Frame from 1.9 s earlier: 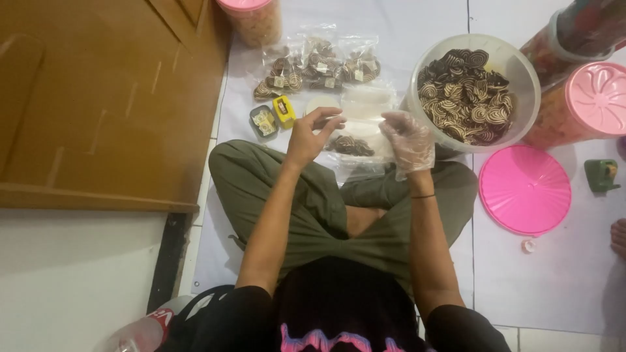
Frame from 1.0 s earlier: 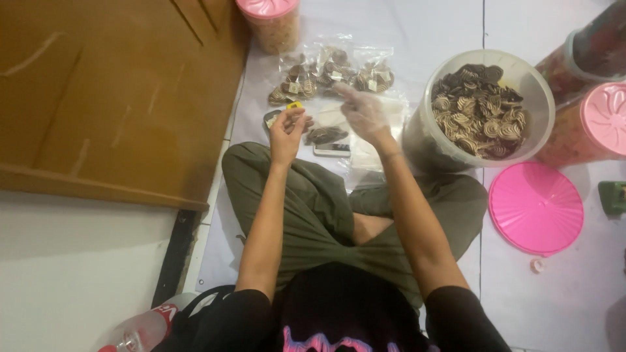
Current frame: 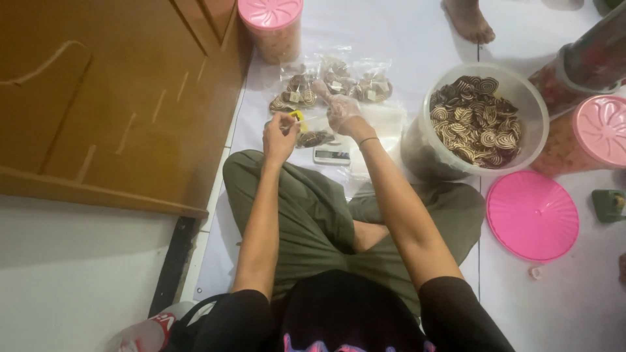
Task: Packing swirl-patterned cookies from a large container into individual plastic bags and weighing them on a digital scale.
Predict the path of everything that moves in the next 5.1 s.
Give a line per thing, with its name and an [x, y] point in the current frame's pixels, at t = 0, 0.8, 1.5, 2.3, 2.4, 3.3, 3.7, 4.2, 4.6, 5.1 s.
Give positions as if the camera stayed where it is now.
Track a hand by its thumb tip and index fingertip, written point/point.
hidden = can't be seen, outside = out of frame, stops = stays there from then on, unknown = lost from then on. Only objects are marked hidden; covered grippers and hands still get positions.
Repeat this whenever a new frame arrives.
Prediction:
clear plastic bag of swirl cookies: [316, 134] [329, 139] [328, 143] [308, 142] [307, 140] [325, 140] [341, 141] [345, 147] [347, 151] [359, 165]
left hand: [297, 126]/[293, 122] [314, 124]/[313, 119] [314, 130]/[319, 121] [291, 128]/[293, 123] [293, 128]/[292, 121] [317, 122]/[313, 116] [325, 127]/[330, 118] [330, 131]/[337, 123] [338, 136]/[340, 126] [363, 145]/[363, 143]
right hand: [332, 114]/[317, 86] [338, 118]/[338, 113] [338, 126]/[333, 115] [311, 117]/[300, 76] [316, 114]/[300, 79] [340, 111]/[340, 113] [363, 124]/[362, 119] [365, 134]/[370, 127] [367, 134]/[366, 133] [360, 140]/[368, 141]

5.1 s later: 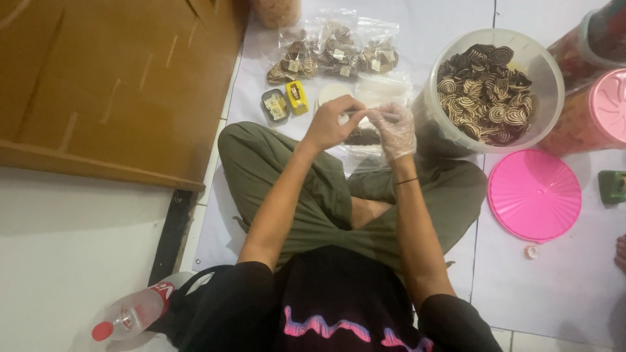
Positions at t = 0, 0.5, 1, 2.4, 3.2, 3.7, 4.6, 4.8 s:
clear plastic bag of swirl cookies: [362, 135] [344, 132] [347, 146] [370, 106] [359, 131] [360, 133] [355, 129] [353, 130]
left hand: [367, 114]/[367, 111] [319, 99]/[321, 107] [354, 87]/[354, 101] [305, 119]/[294, 109] [299, 107]/[301, 109] [303, 110]/[303, 112] [302, 114]/[301, 116] [303, 115]/[302, 117]
right hand: [364, 109]/[372, 110] [359, 114]/[362, 119] [349, 120]/[351, 131] [385, 92]/[377, 102] [375, 111]/[366, 119] [370, 117]/[369, 122] [369, 116]/[362, 122] [368, 116]/[363, 121]

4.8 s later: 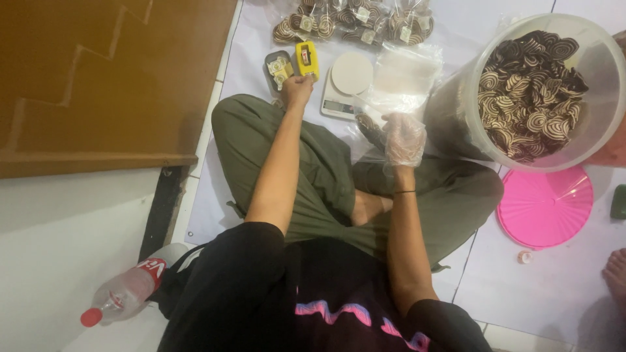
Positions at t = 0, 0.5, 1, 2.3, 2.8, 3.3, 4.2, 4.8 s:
clear plastic bag of swirl cookies: [371, 125] [369, 127] [369, 128] [388, 131] [388, 129] [386, 129] [385, 128] [400, 90]
left hand: [311, 80]/[310, 81] [311, 80]/[308, 83] [313, 83]/[309, 84] [400, 114]/[389, 107] [398, 115]/[397, 110] [405, 116]/[405, 106] [399, 116]/[400, 100] [396, 86]/[393, 74]
right hand: [392, 112]/[384, 117] [389, 115]/[379, 120] [389, 117]/[381, 120] [404, 126]/[403, 126] [406, 114]/[406, 120] [404, 115]/[402, 119] [396, 114]/[400, 111] [424, 62]/[427, 66]

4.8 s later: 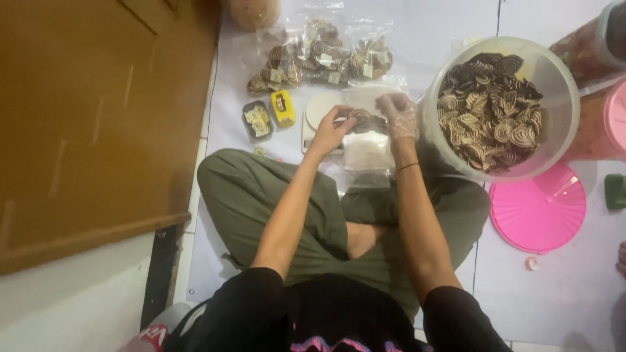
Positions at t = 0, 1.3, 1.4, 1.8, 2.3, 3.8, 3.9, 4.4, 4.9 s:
clear plastic bag of swirl cookies: [368, 119] [409, 64] stops
stack of empty clear plastic bags: [370, 143] [381, 109] [381, 109] [380, 123] [377, 141] [372, 157] [368, 156] [358, 167] [298, 144]
left hand: [357, 119]/[353, 108] [369, 103]/[375, 95] [369, 125]/[370, 112] [367, 154]/[371, 149] [364, 162]/[370, 156] [353, 141]/[349, 134] [342, 135]/[342, 128] [345, 146]/[336, 133] [285, 123]/[268, 121]
right hand: [377, 94]/[382, 97] [379, 115]/[384, 95] [376, 124]/[379, 111] [376, 147]/[379, 136] [370, 159]/[372, 153] [346, 163]/[349, 157] [345, 170]/[343, 161] [373, 148]/[385, 137] [344, 159]/[365, 136]

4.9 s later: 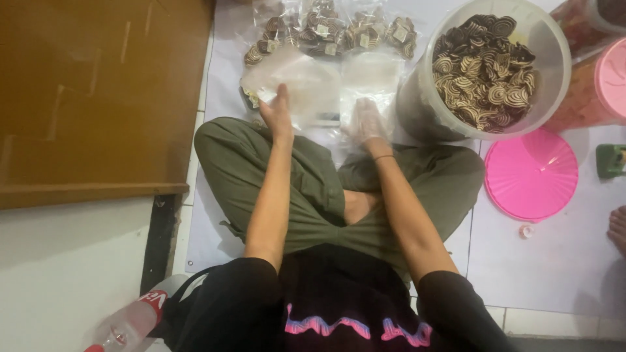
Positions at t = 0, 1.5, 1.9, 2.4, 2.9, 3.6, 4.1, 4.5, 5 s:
stack of empty clear plastic bags: [298, 88] [368, 88] [385, 80] [377, 91] [375, 99] [381, 107] [378, 108] [385, 111] [396, 120]
left hand: [284, 83]/[267, 83] [350, 91]/[337, 63] [361, 103]/[350, 78] [350, 106]/[347, 86] [354, 118]/[353, 97] [357, 134]/[364, 113] [360, 129]/[362, 112] [366, 123]/[355, 99] [381, 111]/[382, 112]
right hand: [343, 126]/[363, 104] [395, 85]/[402, 74] [388, 103]/[388, 97] [359, 141]/[354, 114] [375, 135]/[370, 121] [367, 119]/[374, 129] [392, 119]/[394, 118] [403, 108]/[398, 106] [389, 114]/[408, 93]

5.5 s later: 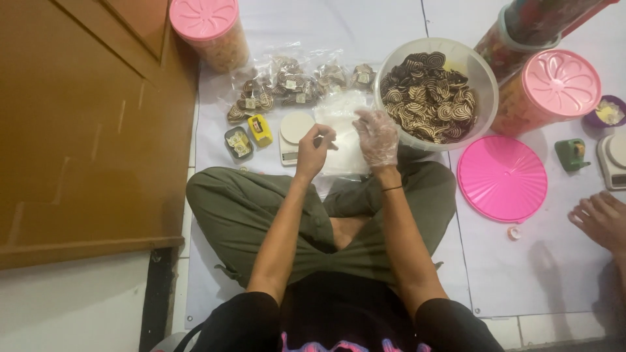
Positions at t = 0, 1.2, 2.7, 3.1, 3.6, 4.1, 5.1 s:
single empty clear plastic bag: [344, 143] [343, 148] [334, 148] [340, 155] [335, 153] [334, 150] [341, 154]
left hand: [334, 132]/[334, 133] [324, 125]/[326, 118] [312, 131]/[305, 138] [339, 140]/[331, 144] [311, 120]/[326, 123] [308, 122]/[316, 124] [306, 125]/[319, 136]
right hand: [350, 120]/[353, 113] [352, 132]/[352, 124] [357, 124]/[360, 124] [334, 137]/[351, 108] [346, 142]/[344, 125] [350, 144]/[350, 140] [359, 145]/[361, 143]

